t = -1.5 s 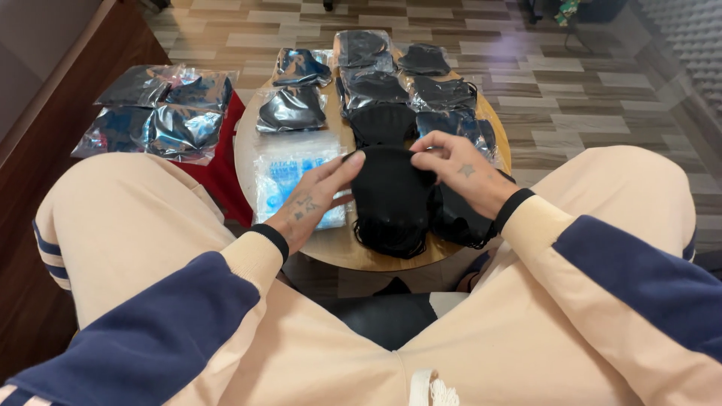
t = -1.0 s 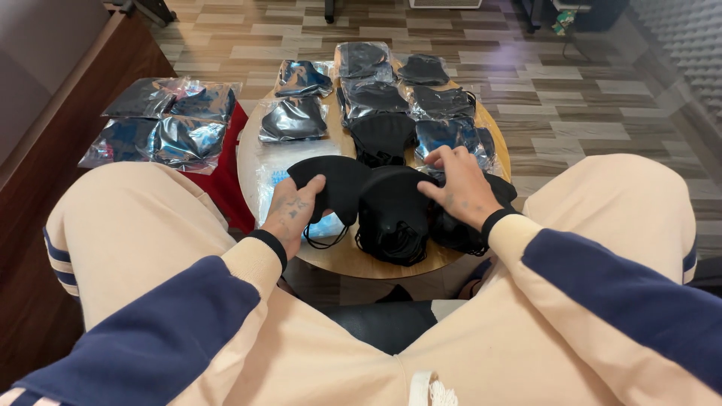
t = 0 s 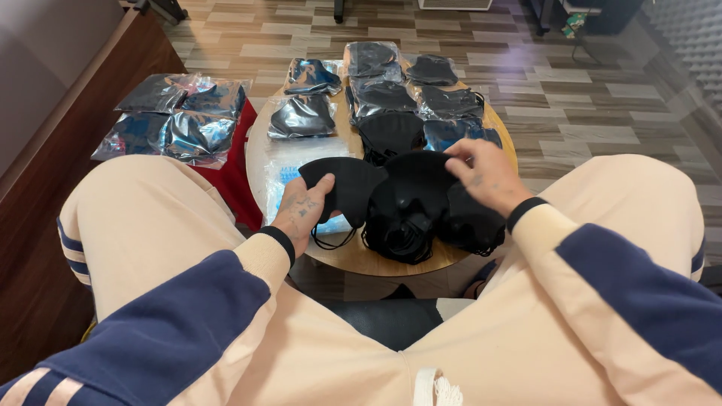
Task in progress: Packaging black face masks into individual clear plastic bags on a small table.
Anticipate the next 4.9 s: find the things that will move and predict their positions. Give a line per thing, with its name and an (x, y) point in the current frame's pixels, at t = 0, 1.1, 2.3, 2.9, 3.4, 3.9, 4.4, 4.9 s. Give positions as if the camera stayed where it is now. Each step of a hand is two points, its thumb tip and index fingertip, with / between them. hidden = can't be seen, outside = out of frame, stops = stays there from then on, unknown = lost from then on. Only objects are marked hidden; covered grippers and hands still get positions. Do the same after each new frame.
stack of black face masks: (344, 187) (374, 194) (338, 190) (345, 194) (342, 190) (368, 194) (377, 196) (384, 194)
black face mask: (423, 183) (382, 194) hidden hidden hidden hidden hidden hidden
black face mask: hidden hidden (399, 195) (401, 195) (416, 181) (375, 194) hidden hidden
left hand: (330, 174)/(322, 179) (372, 155)/(363, 176) (321, 172)/(319, 185) (328, 174)/(318, 186) (323, 171)/(322, 184) (366, 164)/(368, 177) (356, 155)/(365, 171) (347, 153)/(365, 148)
right hand: (449, 166)/(446, 158) (396, 174)/(401, 169) (419, 183)/(422, 171) (426, 182)/(435, 172) (449, 158)/(439, 160) (400, 174)/(405, 175) (395, 172)/(392, 176) (402, 168)/(391, 183)

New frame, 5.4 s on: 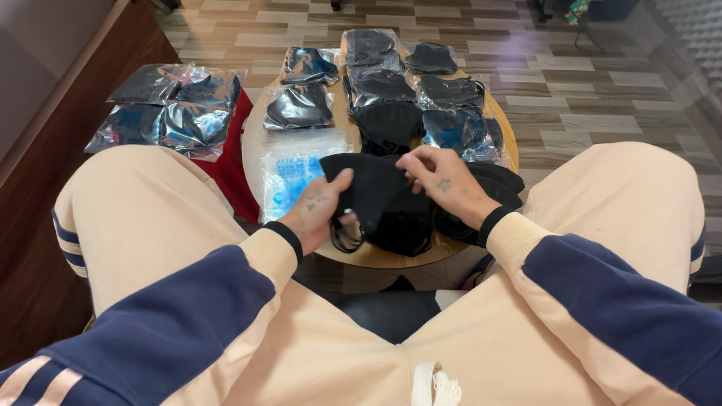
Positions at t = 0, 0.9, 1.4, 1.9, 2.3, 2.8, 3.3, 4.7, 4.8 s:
stack of black face masks: (364, 185) (350, 190) (350, 179) (371, 187) (377, 187) (381, 183) (352, 187) (361, 187) (366, 188)
black face mask: hidden (405, 180) (386, 181) (377, 187) hidden hidden hidden hidden hidden
black face mask: hidden hidden hidden hidden hidden hidden (402, 188) (376, 186) (374, 188)
left hand: (355, 170)/(355, 183) (337, 168)/(326, 180) (348, 159)/(341, 172) (360, 145)/(372, 166) (358, 150)/(367, 165) (340, 143)/(360, 137) (340, 166)/(337, 176) (360, 160)/(350, 169) (366, 167)/(360, 171)
right hand: (404, 159)/(399, 169) (429, 159)/(435, 157) (411, 161)/(401, 155) (398, 164)/(400, 162) (398, 159)/(392, 169) (401, 155)/(391, 173) (410, 169)/(410, 162) (402, 166)/(394, 164) (400, 165)/(396, 162)

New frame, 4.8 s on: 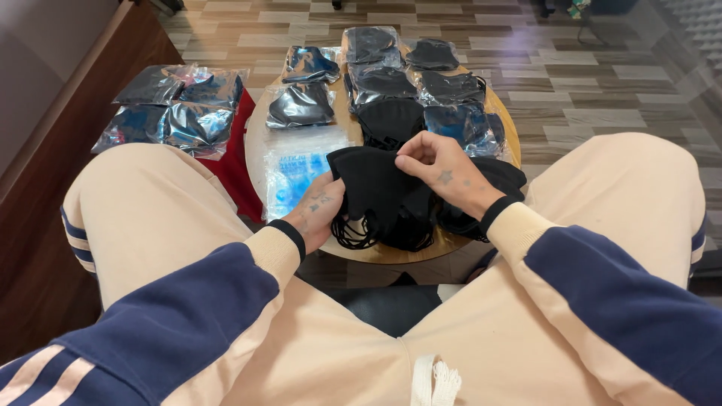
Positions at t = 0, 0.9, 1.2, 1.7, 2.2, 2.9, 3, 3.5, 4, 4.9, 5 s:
stack of black face masks: (365, 183) (377, 175) (380, 180) (380, 183) (355, 181) (355, 182) (355, 182) (343, 171) (375, 181) stops
black face mask: hidden hidden hidden hidden (404, 187) (406, 179) (408, 175) (380, 179) (380, 181) hidden hidden
left hand: (365, 162)/(359, 167) (331, 136)/(353, 132) (339, 139)/(359, 136) (372, 159)/(375, 166) (342, 159)/(330, 168) (340, 158)/(331, 168) (338, 158)/(329, 167) (348, 152)/(341, 160) (349, 135)/(365, 158) (338, 137)/(358, 138) (339, 138)/(359, 139)
right hand: (399, 159)/(395, 157) (402, 150)/(393, 166) (399, 152)/(388, 169) (398, 149)/(390, 167) (412, 185)/(419, 158) (425, 151)/(431, 151) (429, 146)/(430, 147) (408, 159)/(399, 155) (395, 159)/(401, 160) (396, 152)/(384, 170) (396, 152)/(384, 170)

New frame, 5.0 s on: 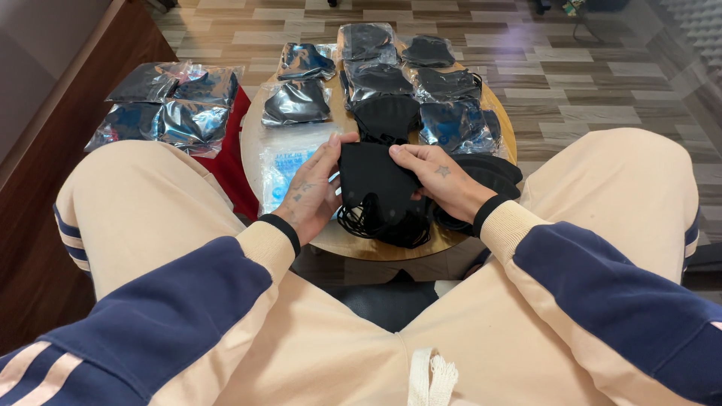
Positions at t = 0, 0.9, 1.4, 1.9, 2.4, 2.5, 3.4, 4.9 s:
stack of black face masks: (377, 180) (350, 177) (351, 178) (339, 172) (351, 167) (355, 169) (377, 175) (346, 178)
black face mask: hidden (401, 182) (402, 177) (396, 168) (374, 177) (373, 177) hidden hidden
left hand: (337, 135)/(357, 136) (339, 158)/(329, 168) (339, 159)/(333, 167) (329, 158)/(322, 165) (354, 153)/(361, 162) (356, 157)/(364, 166) (331, 133)/(352, 128) (334, 156)/(329, 164)
right hand: (394, 150)/(382, 168) (416, 178)/(427, 154) (420, 159)/(426, 152) (422, 148)/(416, 151) (396, 156)/(398, 154) (395, 158)/(396, 156) (397, 146)/(386, 162) (415, 167)/(424, 156)

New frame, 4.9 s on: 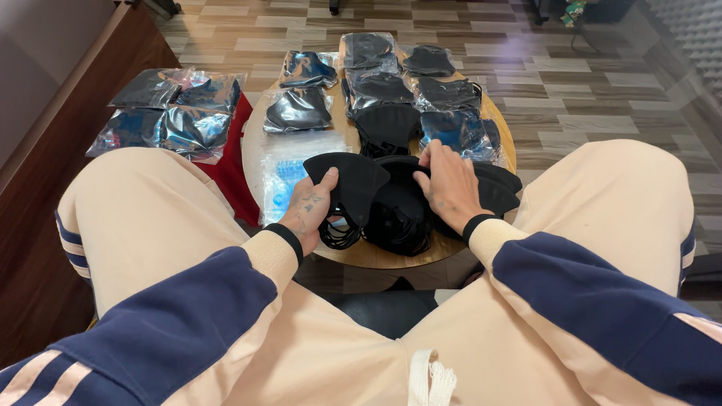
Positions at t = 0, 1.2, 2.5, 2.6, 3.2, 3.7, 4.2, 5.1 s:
stack of black face masks: (349, 185) (372, 186) (378, 188) (372, 185) (354, 184) (341, 175) (363, 183) (375, 182)
black face mask: (400, 188) (378, 185) hidden hidden hidden hidden hidden hidden
black face mask: hidden hidden hidden hidden (403, 189) (418, 175) (372, 184) hidden
left hand: (337, 163)/(332, 171) (354, 143)/(368, 168) (370, 168)/(372, 174) (358, 169)/(358, 175) (340, 166)/(336, 171) (326, 162)/(324, 167) (365, 157)/(356, 162) (329, 139)/(350, 136)
right hand: (416, 174)/(426, 164) (393, 169)/(398, 166) (395, 155)/(388, 170) (402, 156)/(398, 169) (414, 175)/(427, 162) (446, 147)/(443, 148) (399, 166)/(404, 161) (398, 157)/(386, 170)

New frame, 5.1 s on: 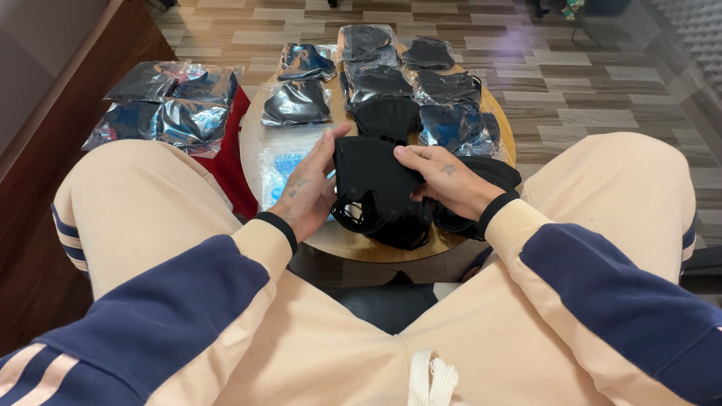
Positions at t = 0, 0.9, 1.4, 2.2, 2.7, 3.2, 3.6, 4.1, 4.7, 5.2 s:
stack of black face masks: (375, 176) (372, 182) (353, 179) (344, 175) (360, 178) (372, 181) (375, 180) (376, 180) (358, 181) (356, 180)
black face mask: hidden hidden (402, 188) (413, 166) (371, 178) (377, 181) hidden hidden hidden hidden
left hand: (327, 132)/(349, 129) (358, 160)/(353, 165) (335, 158)/(325, 164) (328, 155)/(318, 161) (349, 150)/(339, 158) (351, 137)/(351, 156) (349, 142)/(358, 155) (338, 132)/(362, 133) (346, 161)/(341, 167) (344, 158)/(331, 164)
right hand: (397, 150)/(385, 164) (395, 146)/(389, 168) (410, 182)/(420, 153) (443, 143)/(442, 141) (397, 161)/(398, 156) (396, 161)/(403, 159) (394, 154)/(388, 167) (396, 154)/(380, 166) (401, 158)/(400, 163) (408, 186)/(418, 153)

